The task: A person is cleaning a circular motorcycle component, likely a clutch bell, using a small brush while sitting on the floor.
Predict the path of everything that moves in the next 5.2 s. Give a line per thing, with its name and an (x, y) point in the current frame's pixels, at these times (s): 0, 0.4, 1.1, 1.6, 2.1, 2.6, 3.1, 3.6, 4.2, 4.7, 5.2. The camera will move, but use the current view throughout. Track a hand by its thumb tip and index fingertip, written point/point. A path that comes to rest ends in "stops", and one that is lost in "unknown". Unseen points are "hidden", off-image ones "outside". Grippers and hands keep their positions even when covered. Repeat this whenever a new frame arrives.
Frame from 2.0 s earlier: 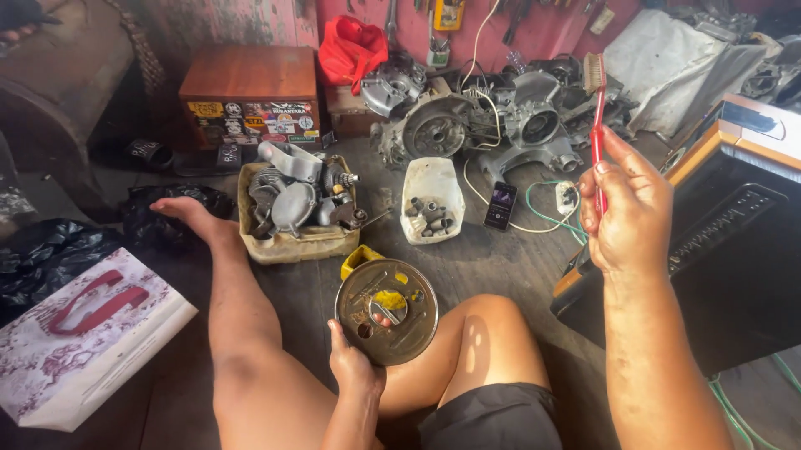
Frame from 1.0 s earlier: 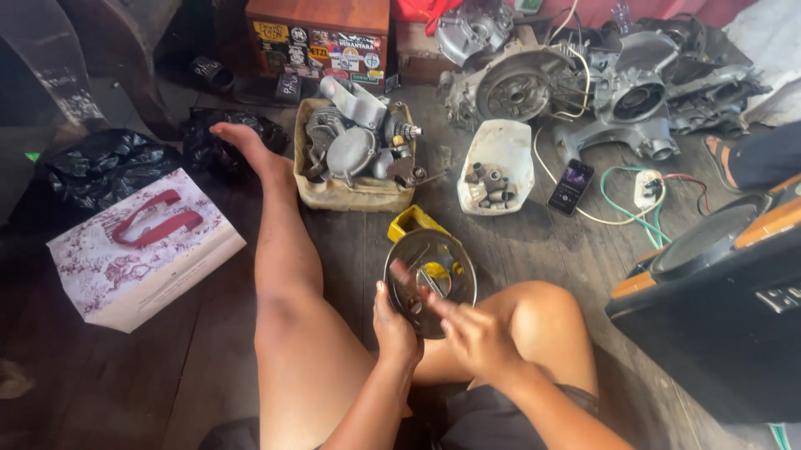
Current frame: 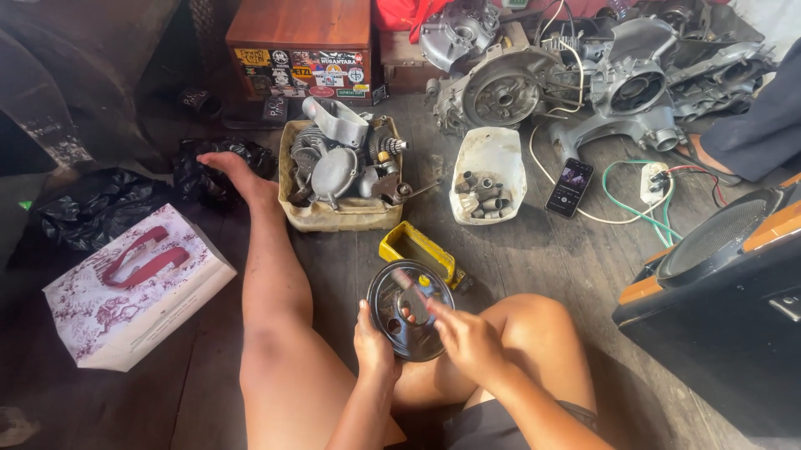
red toothbrush: (428, 302) (417, 310) (411, 314) (410, 315) (411, 318) (411, 316) (413, 309) (422, 312) (412, 318) stops
right hand: (443, 326)/(432, 301) (434, 332)/(420, 306) (438, 324)/(428, 302) (439, 328)/(429, 305) (442, 318)/(432, 295) (431, 336)/(415, 315) (434, 330)/(420, 307) (445, 318)/(435, 294) (450, 308)/(443, 285) (426, 338)/(417, 326) (433, 337)/(423, 326)

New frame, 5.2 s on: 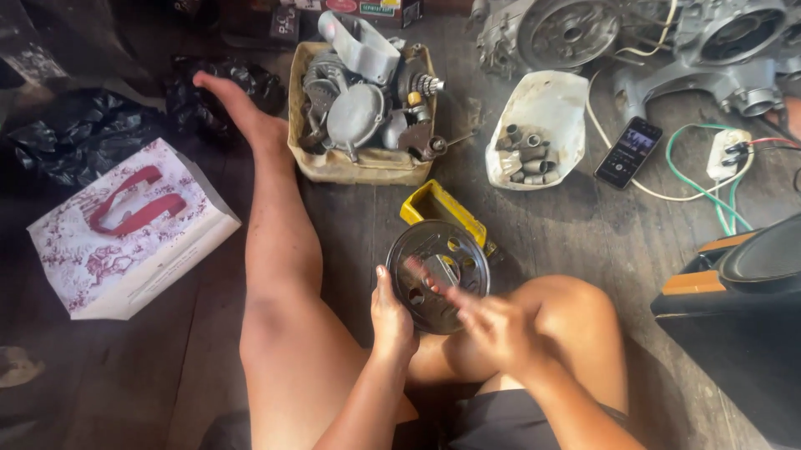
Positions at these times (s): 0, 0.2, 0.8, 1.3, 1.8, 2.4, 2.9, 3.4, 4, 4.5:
round metal plate with holes: (437, 275) (437, 280) (446, 291) (422, 272) (439, 277) (436, 282) (436, 282) (442, 282) (430, 272) (429, 275)
red toothbrush: (444, 290) (435, 303) (469, 268) (486, 269) (460, 274) (457, 271) (464, 262) (429, 312) (441, 285) (438, 287)
left hand: (377, 264)/(410, 272) (374, 262)/(413, 276) (390, 265)/(410, 278) (359, 267)/(381, 275) (388, 257)/(404, 265) (385, 260)/(410, 269) (391, 262)/(421, 269) (379, 276)/(407, 269) (375, 262)/(393, 269) (375, 266)/(394, 273)
right hand: (461, 313)/(451, 300) (453, 326)/(443, 316) (480, 295)/(472, 277) (496, 296)/(487, 276) (475, 302)/(463, 286) (467, 297)/(460, 286) (478, 288)/(467, 269) (452, 338)/(437, 311) (458, 316)/(450, 308) (456, 315)/(447, 304)

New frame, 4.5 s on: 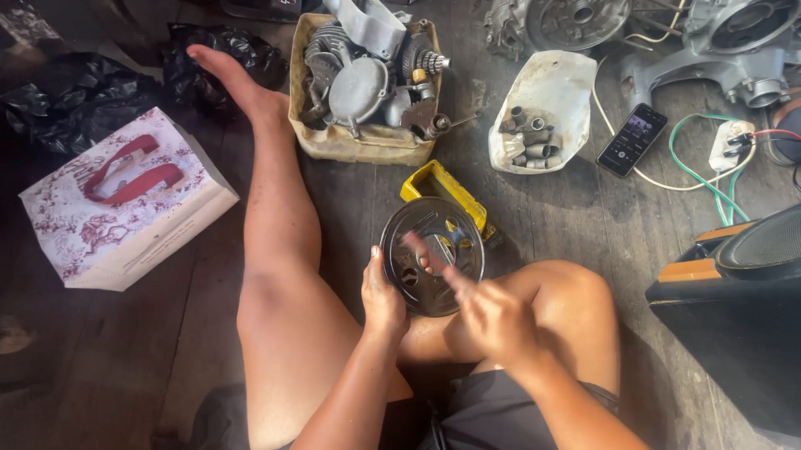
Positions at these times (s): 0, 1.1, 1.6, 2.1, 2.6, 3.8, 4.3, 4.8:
round metal plate with holes: (433, 256) (436, 261) (439, 259) (437, 258) (443, 265) (429, 254) (427, 241) (403, 229)
red toothbrush: (443, 267) (472, 248) (464, 248) (468, 248) (468, 246) (460, 230) (419, 286) (452, 309)
left hand: (380, 245)/(397, 253) (383, 243)/(414, 248) (387, 236)/(408, 243) (378, 240)/(406, 248) (390, 245)/(419, 251) (365, 257)/(392, 244) (365, 248)/(400, 240) (347, 246)/(376, 230)
right hand: (460, 296)/(450, 285) (482, 279)/(470, 262) (478, 278)/(465, 261) (478, 277)/(467, 257) (479, 277)/(468, 256) (476, 257)/(464, 234) (446, 315)/(427, 286) (477, 348)/(460, 317)

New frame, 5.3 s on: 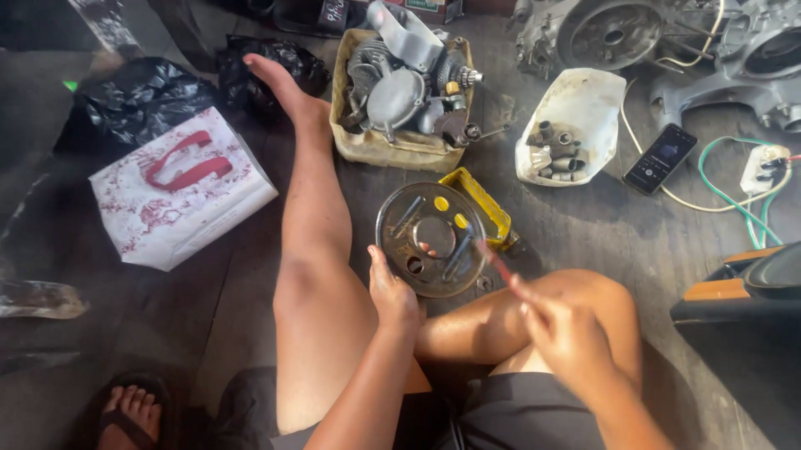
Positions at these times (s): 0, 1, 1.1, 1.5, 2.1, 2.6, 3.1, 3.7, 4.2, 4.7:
round metal plate with holes: (431, 239) (465, 254) (463, 251) (450, 252) (445, 250) (453, 253) (457, 245) (450, 251) (456, 246) (456, 253)
red toothbrush: (508, 276) (490, 251) (465, 270) (460, 256) (482, 245) (455, 252) (462, 245) (462, 253) (474, 230) (452, 256)
left hand: (369, 250)/(403, 237) (407, 242)/(432, 251) (406, 241)/(429, 246) (401, 237)/(426, 244) (400, 233)/(416, 243) (402, 244)/(430, 241) (402, 246)/(425, 240) (394, 243)/(421, 237) (394, 245)/(424, 242) (398, 239)/(428, 240)
right hand: (531, 317)/(517, 285) (502, 282)/(494, 271) (482, 301)/(476, 295) (477, 284)/(467, 269) (499, 274)/(485, 252) (476, 283)/(464, 258) (479, 276)/(469, 250) (473, 275)/(464, 251) (463, 290)/(447, 264) (467, 288)/(452, 263)

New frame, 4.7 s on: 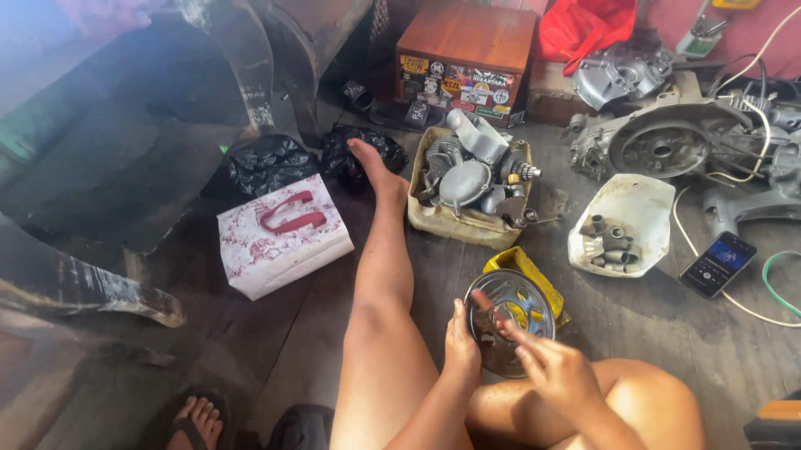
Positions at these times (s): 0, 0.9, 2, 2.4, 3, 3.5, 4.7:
round metal plate with holes: (509, 323) (512, 327) (493, 315) (496, 314) (486, 304) (484, 295) (488, 287)
red toothbrush: (506, 324) (548, 309) (522, 353) (527, 368) (517, 367) (523, 358) (494, 345)
left hand: (457, 301)/(483, 307) (462, 301)/(488, 306) (438, 299)/(468, 304) (433, 295)/(461, 297) (431, 283)/(461, 284) (426, 277)/(455, 286) (429, 283)/(456, 289)
right hand: (517, 357)/(504, 329) (562, 340)/(552, 315) (549, 399)/(539, 374) (578, 379)/(571, 354) (560, 378)/(555, 354) (539, 393)/(535, 383) (512, 369)/(499, 351)

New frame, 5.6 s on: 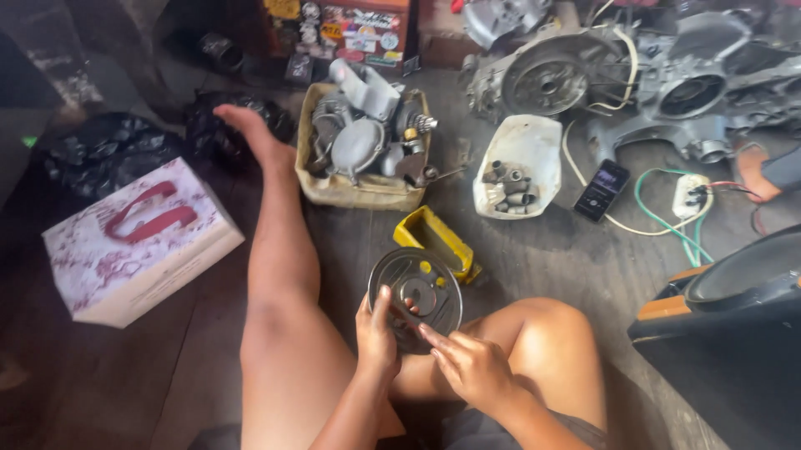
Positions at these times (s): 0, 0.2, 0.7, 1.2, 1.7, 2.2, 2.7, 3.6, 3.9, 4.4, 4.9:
red toothbrush: (419, 328) (418, 322) (410, 322) (436, 315) (413, 322) (419, 321) (416, 322) (433, 311) (442, 303) (449, 289) (449, 285)
right hand: (439, 352)/(423, 327) (436, 353)/(419, 323) (426, 342)/(420, 325) (444, 337)/(438, 320) (436, 341)/(429, 324) (440, 340)/(431, 324) (439, 341)/(429, 324) (449, 333)/(437, 315) (450, 334)/(439, 318) (447, 325)/(435, 309) (446, 319)/(432, 304)

